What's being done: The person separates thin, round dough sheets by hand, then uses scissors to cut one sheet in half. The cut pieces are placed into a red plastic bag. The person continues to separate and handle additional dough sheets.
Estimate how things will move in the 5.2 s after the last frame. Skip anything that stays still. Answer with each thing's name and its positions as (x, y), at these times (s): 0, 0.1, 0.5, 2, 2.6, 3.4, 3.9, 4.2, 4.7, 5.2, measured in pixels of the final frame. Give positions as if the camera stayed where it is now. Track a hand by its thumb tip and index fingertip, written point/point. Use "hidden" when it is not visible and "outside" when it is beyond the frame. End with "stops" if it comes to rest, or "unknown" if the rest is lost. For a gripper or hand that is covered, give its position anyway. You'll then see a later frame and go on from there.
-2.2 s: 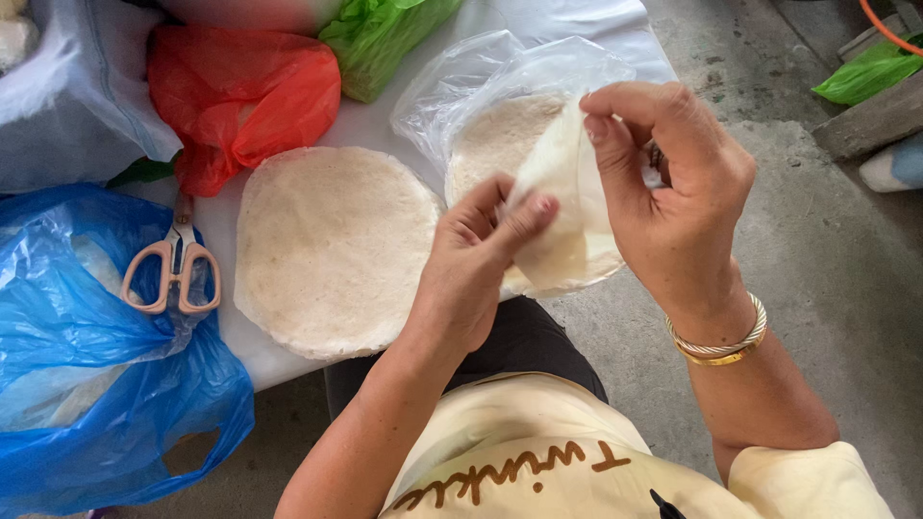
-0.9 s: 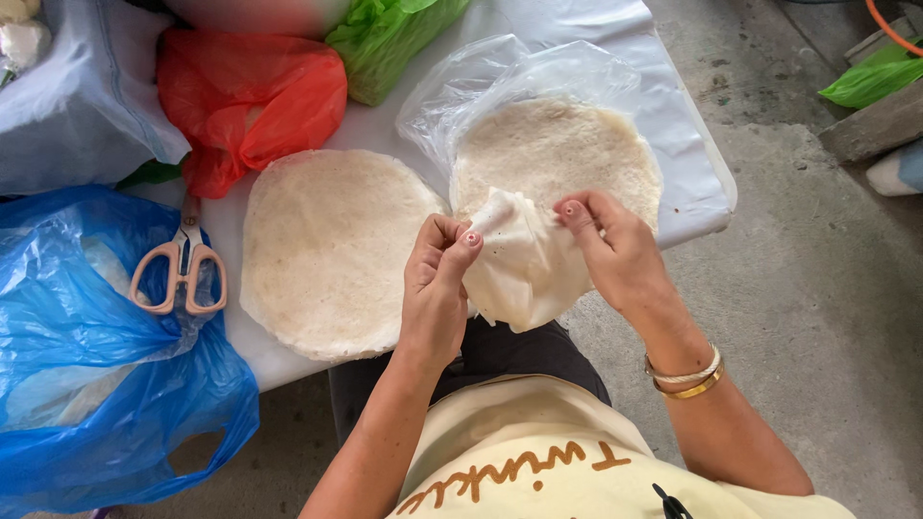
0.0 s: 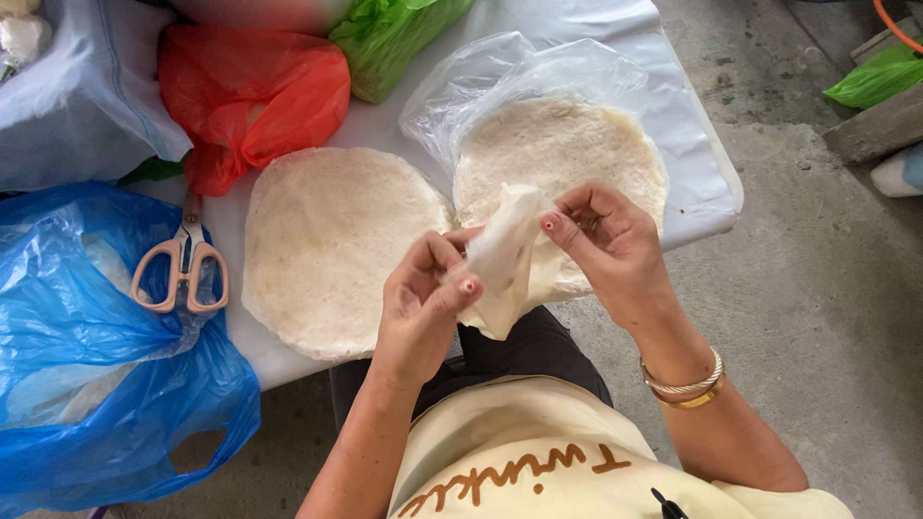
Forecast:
thin round dough sheet: (498, 259) (493, 268) (494, 287) (495, 285) (496, 300) (487, 291) (484, 297) (491, 305) (489, 295) (485, 304)
thin round dough sheet: (519, 259) (514, 263) (507, 283) (518, 286) (513, 302) (517, 288) (502, 296) (507, 307) (504, 294) (498, 307)
left hand: (473, 282)/(462, 270) (484, 258)/(462, 224) (515, 255)/(505, 252) (486, 267)/(476, 279) (482, 279)/(471, 281) (456, 260)/(449, 276) (452, 271)/(444, 246) (510, 280)/(489, 269) (469, 289)/(458, 288) (473, 262)/(470, 266)
right hand: (549, 221)/(550, 218) (542, 242)/(539, 235) (529, 253)/(520, 243) (527, 255)/(533, 254) (508, 267)/(514, 261) (530, 248)/(530, 248) (500, 264)/(514, 257) (506, 265)/(511, 256) (518, 251)/(527, 244) (498, 277)/(490, 266)

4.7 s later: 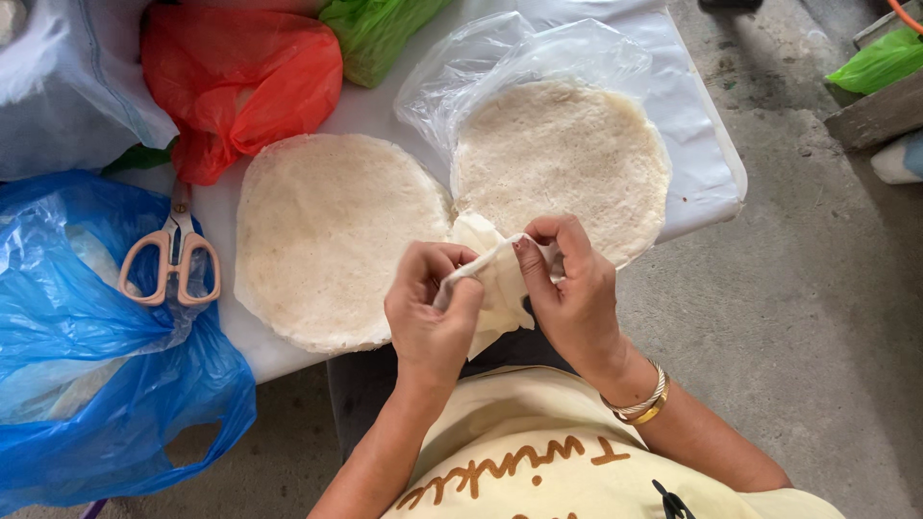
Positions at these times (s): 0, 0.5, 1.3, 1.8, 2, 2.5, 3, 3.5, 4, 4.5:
thin round dough sheet: (490, 285) (486, 295) (487, 288) (489, 289) (486, 278) (486, 283) (488, 289) (475, 279) (466, 240) (469, 226)
thin round dough sheet: (506, 285) (500, 298) (499, 290) (499, 289) (496, 280) (502, 282) (502, 289) (509, 277) (562, 223) (580, 198)
left hand: (470, 279)/(458, 278) (475, 251)/(472, 255) (487, 257)/(475, 247) (486, 258)/(475, 258) (459, 255)/(453, 252) (476, 252)/(466, 233) (473, 250)/(466, 249) (444, 242)/(444, 251) (395, 212)/(399, 220) (419, 170)/(437, 185)
right hand: (522, 241)/(532, 234) (500, 267)/(492, 256) (500, 249)/(498, 241) (501, 242)/(508, 239) (503, 239)/(515, 236) (508, 238)/(500, 237) (491, 254)/(498, 246) (520, 226)/(528, 225) (611, 154)/(625, 165) (613, 129)/(611, 132)

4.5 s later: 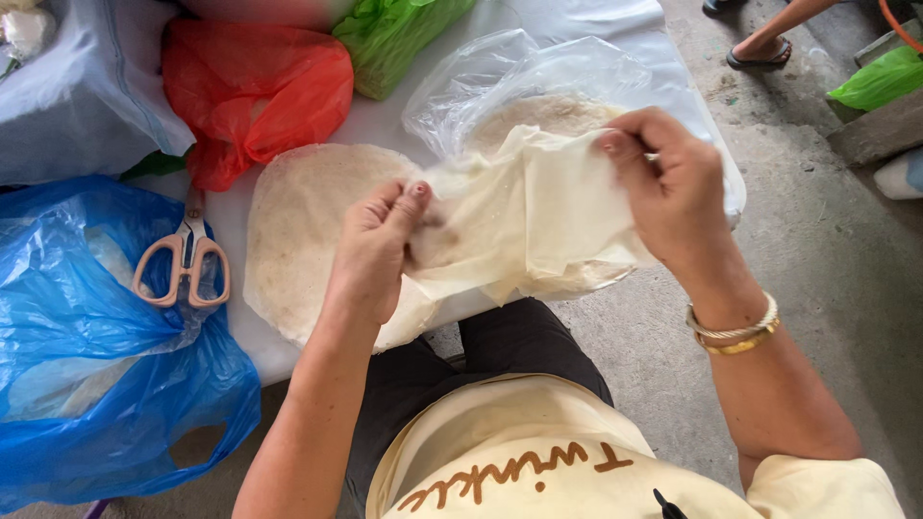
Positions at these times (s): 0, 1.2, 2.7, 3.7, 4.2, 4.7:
thin round dough sheet: (469, 234) (454, 235) (373, 271) (319, 214) (271, 137) (267, 104)
thin round dough sheet: (574, 205) (536, 202) (556, 223) (484, 235) stops
left hand: (420, 181)/(437, 195) (476, 258)/(458, 176) (327, 304)/(355, 233) (258, 180)/(255, 180) (155, 154)/(138, 110) (141, 128)/(135, 114)
right hand: (604, 139)/(603, 142) (546, 142)/(575, 146) (589, 187)/(592, 169) (377, 174)/(362, 169) unknown

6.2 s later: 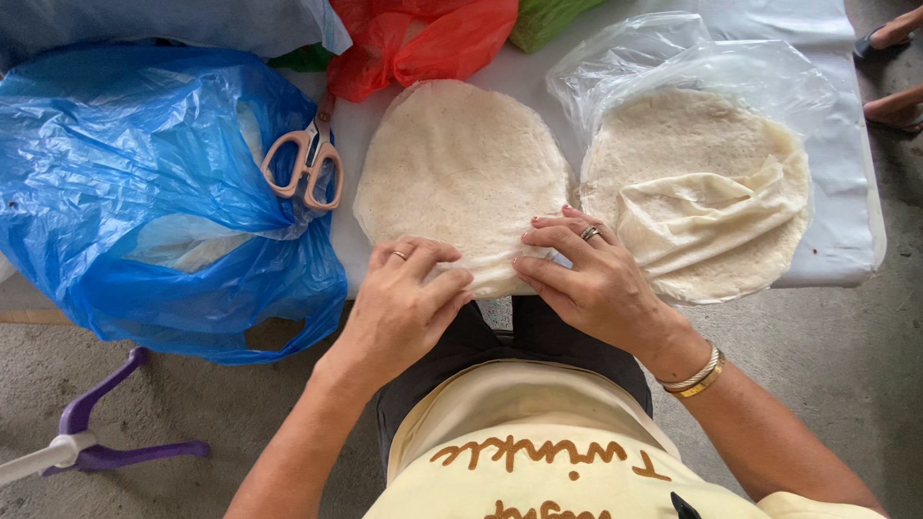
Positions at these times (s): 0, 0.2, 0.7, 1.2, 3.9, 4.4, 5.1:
thin round dough sheet: (707, 216) (707, 216) (735, 225) (738, 240) (407, 33) (457, 92) (466, 88)
left hand: (463, 296)/(464, 280) (472, 287)/(465, 280) (556, 247)/(557, 238) (666, 183)/(660, 179) (358, 19)/(348, 1) (350, 23)/(339, 25) (370, 14)/(361, 25)
right hand: (525, 278)/(518, 263) (527, 283)/(532, 272) (678, 253)/(698, 228) (749, 205)/(763, 200) unknown

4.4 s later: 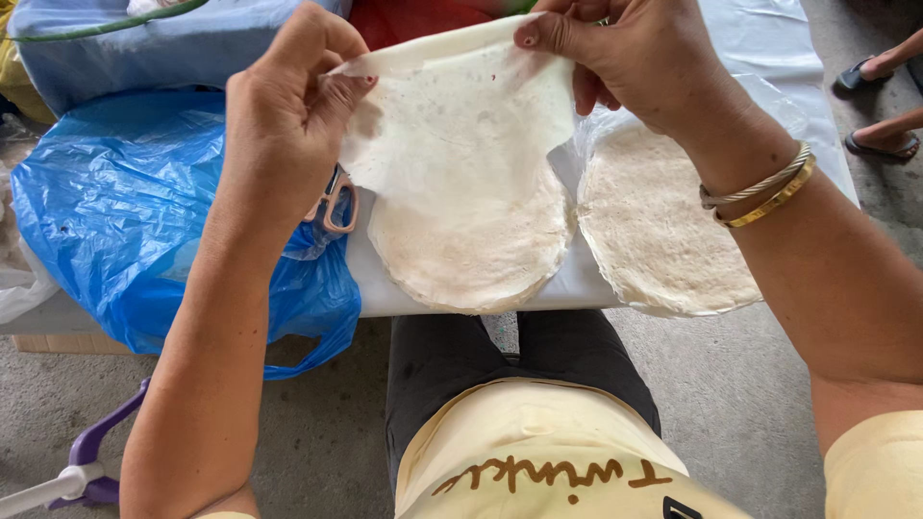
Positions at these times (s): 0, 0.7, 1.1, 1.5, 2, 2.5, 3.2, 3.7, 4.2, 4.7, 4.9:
thin round dough sheet: (459, 123) (467, 119) (456, 128) (471, 215) (471, 208) (477, 208) hidden hidden hidden hidden hidden
stack of round dough sheets: (470, 225) (470, 225) (470, 225) (470, 225) (470, 225) (470, 225) (486, 213) (473, 212) (463, 233) (489, 212) (488, 210)
left hand: (370, 70)/(362, 71) (386, 62)/(379, 71) (399, 152)/(399, 150) (438, 289)/(433, 278) (449, 295)/(447, 277) (386, 265)/(399, 238) (453, 174)/(426, 143) (431, 173)/(431, 132) (392, 228)/(381, 203) (430, 241)/(410, 228) (418, 238)/(398, 221)
right hand: (525, 34)/(531, 43) (546, 29)/(548, 34) (535, 132)/(532, 133) (536, 264)/(532, 248) (535, 279)/(525, 259) (516, 321)/(508, 281) (531, 321)/(505, 318) (506, 300)/(497, 311) (548, 246)/(550, 256) (567, 184)/(579, 182) (557, 209)/(583, 175)

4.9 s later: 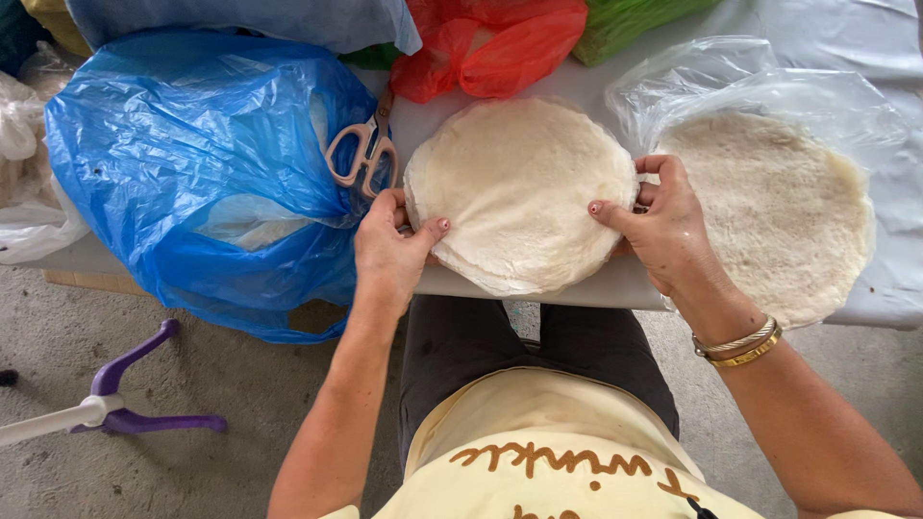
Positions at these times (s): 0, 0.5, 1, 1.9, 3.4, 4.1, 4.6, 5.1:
pink-handled scissors: (369, 144) (368, 131) (354, 97) (461, 338) (486, 353) (501, 337) stops
left hand: (444, 219)/(423, 198) (368, 151)/(347, 147) (315, 103)/(290, 96) (479, 388)/(473, 358) (494, 406)/(510, 369) (518, 379)/(508, 373) (518, 379)/(503, 380) (511, 373)/(499, 377)
right hand: (596, 202)/(627, 168) (578, 228)/(628, 177) (540, 251)/(548, 218) (526, 263)/(546, 234) (526, 254)/(542, 234) (524, 271)/(540, 246) stops

